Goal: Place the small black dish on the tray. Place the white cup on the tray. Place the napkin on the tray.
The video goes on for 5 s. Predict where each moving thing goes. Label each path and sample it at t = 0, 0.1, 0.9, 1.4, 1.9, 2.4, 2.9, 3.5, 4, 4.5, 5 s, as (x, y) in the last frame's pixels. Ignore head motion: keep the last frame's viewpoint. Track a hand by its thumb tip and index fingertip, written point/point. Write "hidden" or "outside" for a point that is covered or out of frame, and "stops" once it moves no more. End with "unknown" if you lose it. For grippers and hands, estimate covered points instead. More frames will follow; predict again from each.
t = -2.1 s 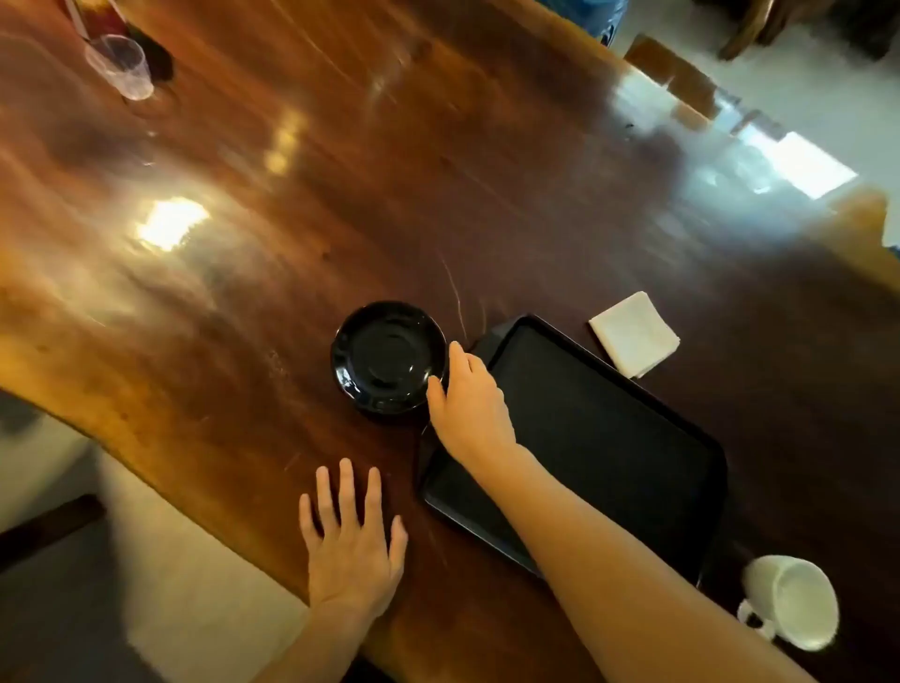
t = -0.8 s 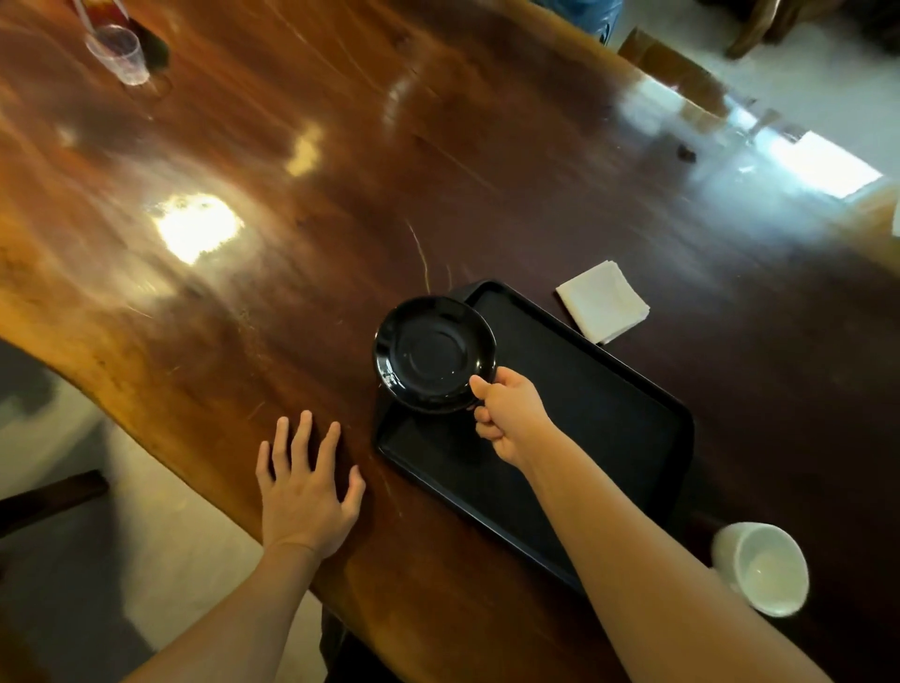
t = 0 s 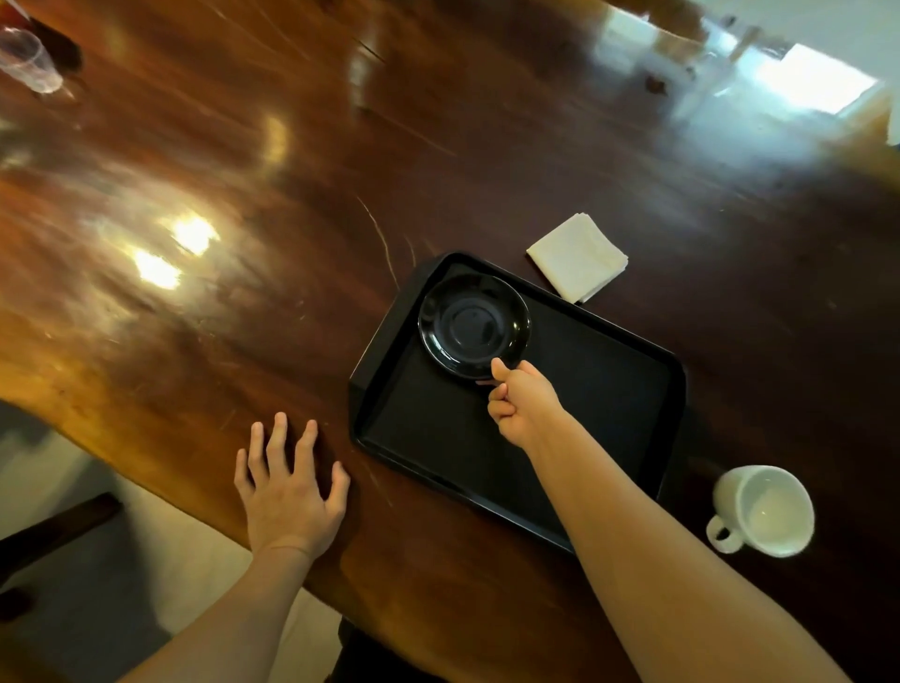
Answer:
white cup: (765, 510) (765, 510) (765, 510) (770, 510) (771, 510) (766, 486) (650, 394) (612, 384) (606, 382) stops
right hand: (491, 370)/(490, 364) (492, 369)/(490, 365) (651, 459)/(627, 463) (734, 522)/(726, 543) (735, 514)/(724, 522) (728, 503)/(734, 507) (625, 423)/(629, 426) (594, 414)/(600, 416) (588, 413)/(585, 418) (653, 378)/(654, 387) (597, 285)/(600, 283)

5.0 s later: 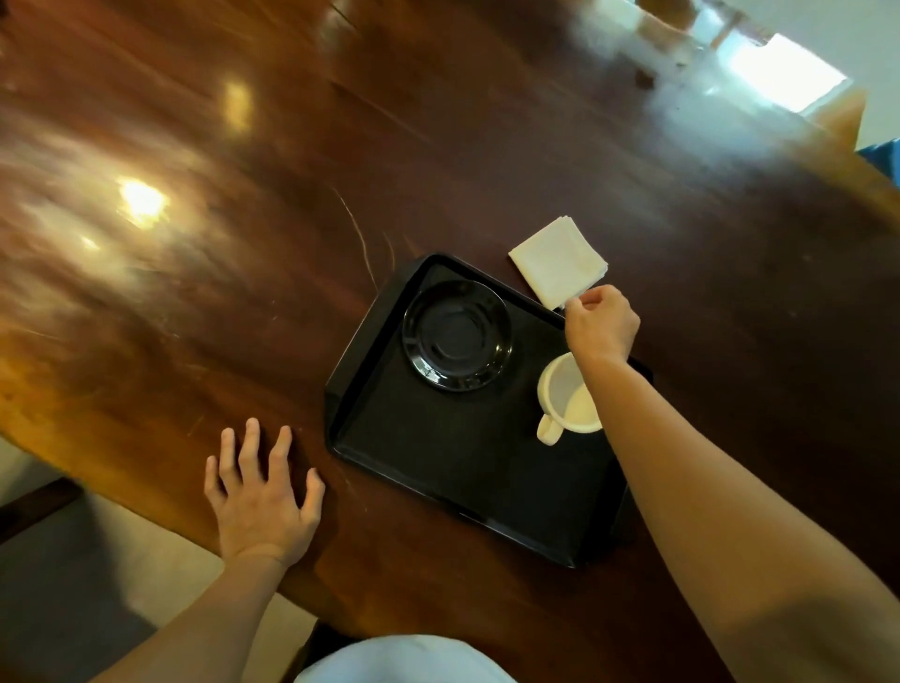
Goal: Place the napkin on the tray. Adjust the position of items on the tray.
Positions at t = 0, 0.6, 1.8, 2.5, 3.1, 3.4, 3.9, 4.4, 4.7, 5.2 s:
white cup: (568, 394) (568, 394) (568, 394) (568, 394) (568, 394) (581, 388) (599, 381) (619, 383) stops
folded white napkin: (558, 262) (552, 262) (539, 377) (475, 444) stops
right hand: (577, 296)/(580, 294) (546, 277)/(589, 242) (567, 387)/(571, 366) (506, 470)/(511, 444) (545, 435)/(548, 431) (541, 430)/(539, 429) (564, 423)/(562, 424) (583, 421)/(580, 425) (590, 424)/(587, 426) (539, 427)/(537, 431)

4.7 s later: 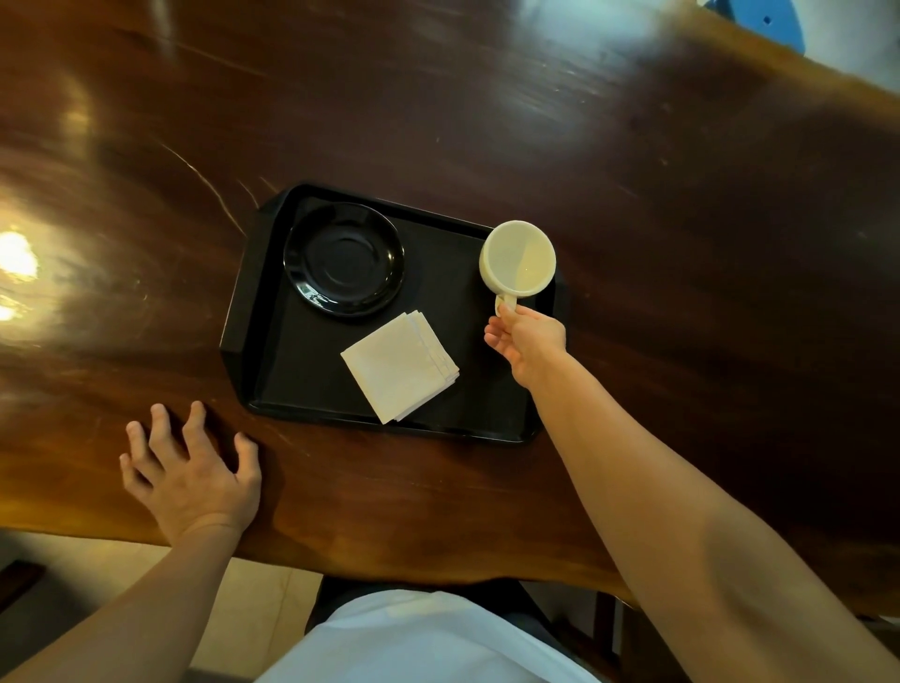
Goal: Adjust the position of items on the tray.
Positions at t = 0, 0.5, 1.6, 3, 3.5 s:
small black dish: (345, 259) (345, 259) (340, 242) stops
folded white napkin: (399, 366) (399, 366) (399, 366) (436, 335) (437, 329)
right hand: (498, 306)/(499, 312) (450, 323)/(450, 328) (373, 294)/(380, 290) (410, 358)/(422, 315) (412, 361)/(442, 332)

